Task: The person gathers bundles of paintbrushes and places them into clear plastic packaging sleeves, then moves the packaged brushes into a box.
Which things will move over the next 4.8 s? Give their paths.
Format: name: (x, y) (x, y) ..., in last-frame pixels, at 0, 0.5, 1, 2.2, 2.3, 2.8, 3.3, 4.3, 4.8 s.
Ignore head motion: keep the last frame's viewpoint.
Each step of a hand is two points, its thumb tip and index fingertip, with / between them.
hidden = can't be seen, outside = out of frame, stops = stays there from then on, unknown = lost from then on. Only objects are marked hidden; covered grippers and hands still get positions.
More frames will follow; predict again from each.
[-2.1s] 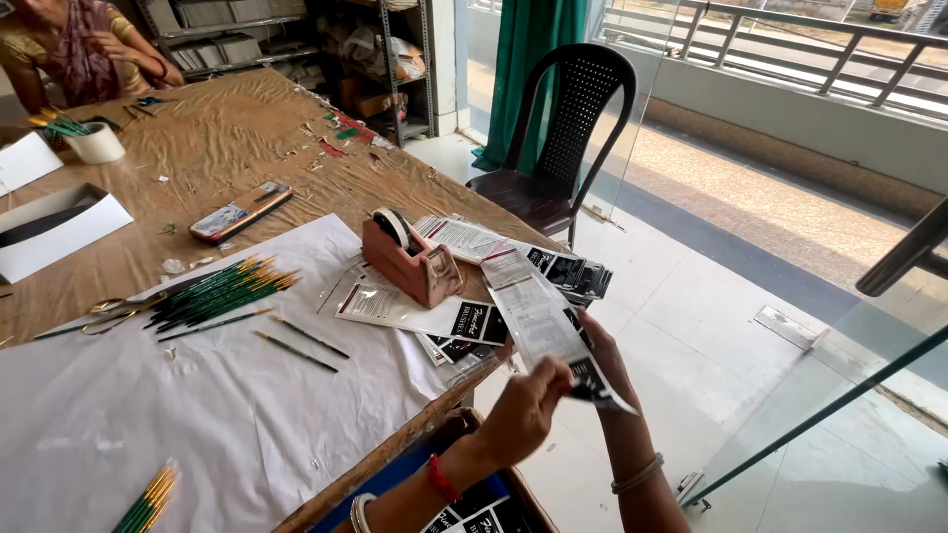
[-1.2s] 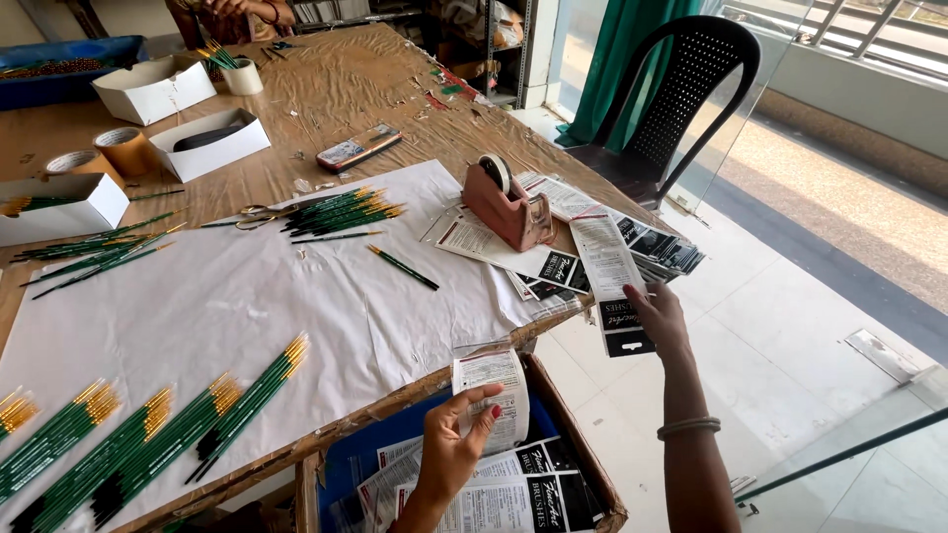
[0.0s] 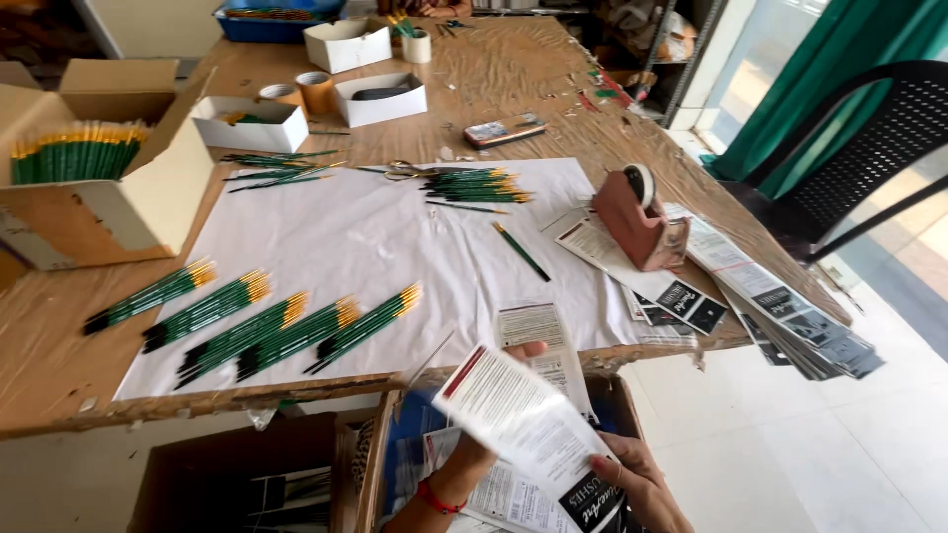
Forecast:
bundle of green paintbrushes: (363, 329) (363, 329) (363, 329) (372, 343) (377, 348) (555, 272) (585, 356) (526, 366) hidden
printed clear plastic sleeve: (530, 432) (540, 420) (532, 420) (481, 451) (489, 450) (448, 417) (509, 397) (516, 407) (519, 402)
printed clear plastic sleeve: hidden hidden hidden hidden hidden hidden (472, 356) (485, 339) (461, 318)
left hand: (513, 377)/(530, 365) (540, 415)/(546, 400) (538, 432)/(542, 399) (487, 491)/(491, 479) (491, 491)/(496, 476) (457, 454)/(461, 440) (496, 411)/(503, 388) (513, 403)/(502, 393) (501, 392)/(479, 383)
right hand: (588, 473)/(566, 460) (576, 439)/(574, 412) (547, 444)/(545, 412) (378, 367)/(377, 324) (373, 368)/(374, 342) (553, 262)/(555, 296) (560, 346)/(545, 362) (538, 294)/(520, 309) (528, 439)/(526, 419)

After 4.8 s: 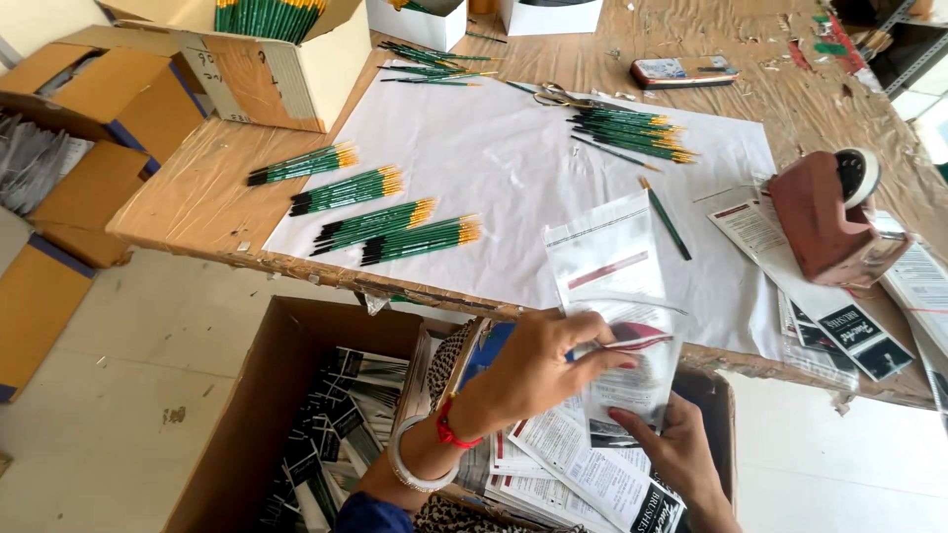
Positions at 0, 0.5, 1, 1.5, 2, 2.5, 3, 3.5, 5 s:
bundle of green paintbrushes: (419, 240) (419, 240) (419, 240) (419, 240) (438, 233) (423, 262) (701, 277) (612, 315) hidden
printed clear plastic sleeve: (630, 378) (588, 397) hidden hidden hidden hidden hidden hidden hidden
printed clear plastic sleeve: (604, 274) (527, 308) (555, 378) (505, 376) (517, 400) (518, 400) (546, 369) (584, 380) (674, 352)
left hand: (628, 365)/(605, 348) (549, 365)/(556, 311) (570, 413)/(562, 373) (520, 398)/(508, 365) (509, 416)/(515, 401) (503, 412)/(508, 402) (546, 393)/(555, 373) (563, 383)/(571, 359) (512, 315)/(510, 277)
right hand: (618, 414)/(620, 393) (635, 402)/(627, 374) (589, 350)/(593, 380) (529, 356)/(539, 372) (447, 245)/(456, 207) (434, 271)/(436, 262) (677, 272)/(671, 307) (585, 313)/(584, 325) (674, 394)/(682, 382)

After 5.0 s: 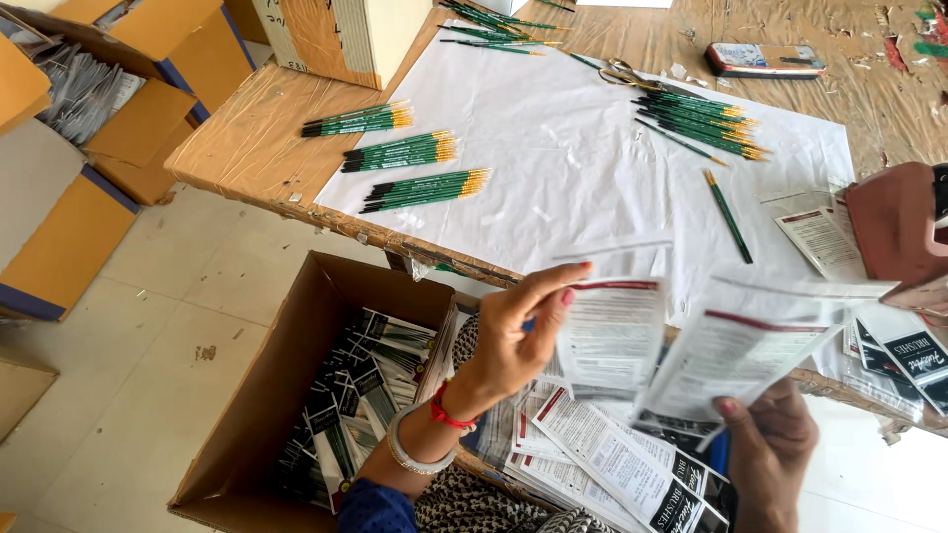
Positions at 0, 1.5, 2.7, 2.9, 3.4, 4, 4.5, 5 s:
bundle of green paintbrushes: (424, 190) (423, 201) (704, 363) hidden hidden hidden hidden hidden
printed clear plastic sleeve: (610, 338) (549, 402) (621, 391) (625, 393) (577, 397) (541, 398) hidden hidden
left hand: (573, 304)/(579, 264) (523, 407)/(530, 396) (644, 387)/(645, 372) (665, 377)/(664, 364) (568, 339)/(569, 307) (474, 362)/(472, 337) (638, 383)/(655, 368) outside
right hand: (723, 406)/(733, 395) (423, 209)/(423, 200) (768, 325)/(735, 320) (817, 378)/(755, 317) (655, 436)/(660, 401) (708, 477)/(703, 489) outside outside

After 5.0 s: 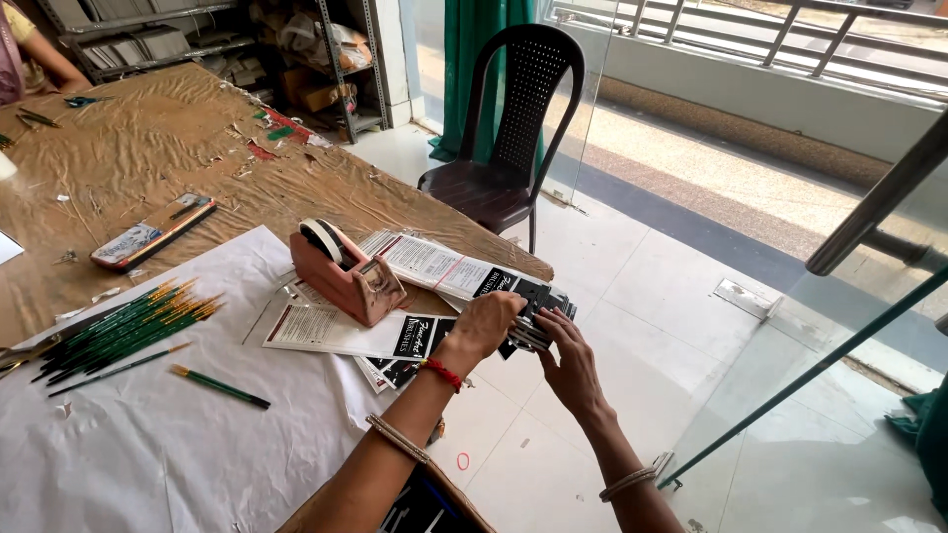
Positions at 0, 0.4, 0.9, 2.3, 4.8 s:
printed clear plastic sleeve: (459, 277) (456, 272) (443, 258) outside outside
left hand: (513, 307)/(518, 309) (513, 292)/(516, 290) (484, 251)/(483, 247) outside outside
right hand: (540, 349)/(538, 314) (533, 345)/(534, 303) (510, 325)/(494, 292) outside outside

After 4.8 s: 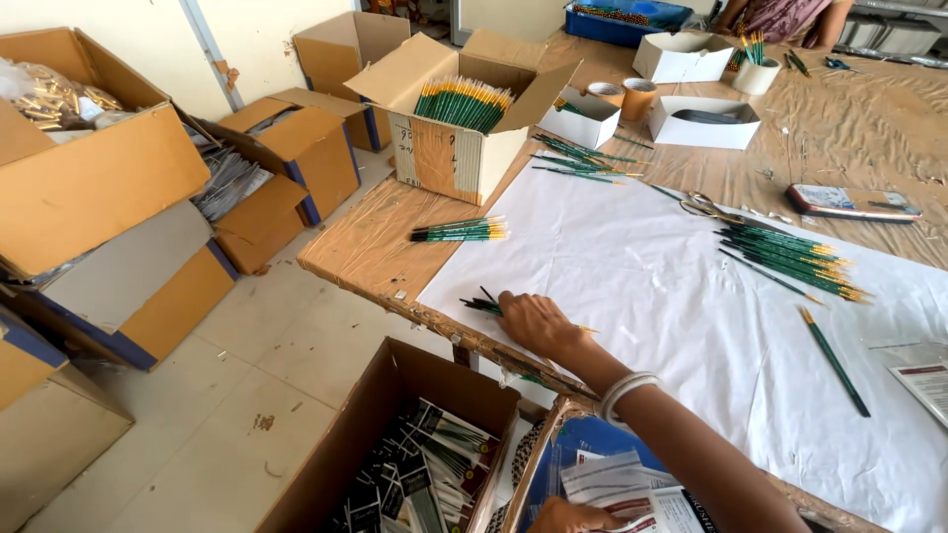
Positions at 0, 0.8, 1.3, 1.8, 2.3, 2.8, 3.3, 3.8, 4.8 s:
bundle of green paintbrushes: (515, 314) outside (847, 491) hidden hidden hidden hidden hidden hidden
printed clear plastic sleeve: (644, 511) (705, 500) (727, 491) (750, 507) (749, 500) outside outside outside hidden
printed clear plastic sleeve: hidden (696, 425) (730, 416) (757, 444) (742, 423) (691, 429) (699, 478) (643, 467) (559, 389)
left hand: (612, 532)/(614, 523) (700, 498)/(722, 473) (727, 480)/(715, 466) (753, 514)/(732, 496) (747, 505)/(723, 488) (695, 509)/(695, 472) (721, 504)/(748, 459) (642, 453)/(650, 429) (555, 360)/(560, 354)
right hand: (501, 314)/(514, 314) (882, 478)/(828, 487) (939, 530)/(829, 419) outside/(929, 507) (866, 528)/(863, 513) outside (765, 531)/(737, 494) (697, 391)/(683, 377) (449, 249)/(450, 238)

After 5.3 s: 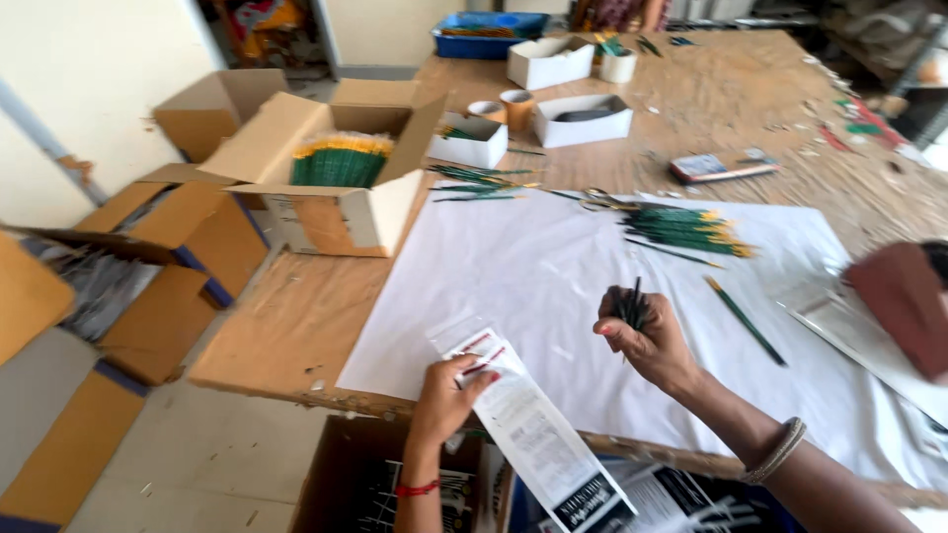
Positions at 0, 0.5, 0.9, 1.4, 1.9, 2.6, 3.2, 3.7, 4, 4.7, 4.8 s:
bundle of green paintbrushes: (631, 311) (920, 526) (755, 473) hidden hidden hidden hidden hidden hidden hidden hidden
printed clear plastic sleeve: (536, 437) (657, 482) (696, 510) (696, 494) outside outside outside outside stops
printed clear plastic sleeve: hidden (639, 413) (687, 414) (702, 416) (619, 440) outside (626, 520) hidden hidden hidden hidden
loose green paintbrush: (745, 321) (745, 321) (745, 321) (745, 321) (745, 321) (745, 321) (745, 321) (745, 321) (719, 339) (693, 325) (695, 328)
left hand: (497, 375)/(494, 367) (674, 508)/(685, 476) (721, 523)/(705, 500) (731, 502)/(709, 492) (631, 478)/(648, 435) outside/(572, 493) (576, 524)/(572, 509) (615, 382)/(612, 369) (612, 318)/(598, 312) stops
right hand: (582, 331)/(594, 332) (905, 505)/(810, 504) (888, 429)/(783, 410) outside/(726, 509) outside/(693, 495) outside/(729, 516) (672, 526)/(632, 518) (718, 365)/(719, 366) (689, 323)/(710, 326) (679, 315)/(692, 332) (680, 318)/(693, 334)

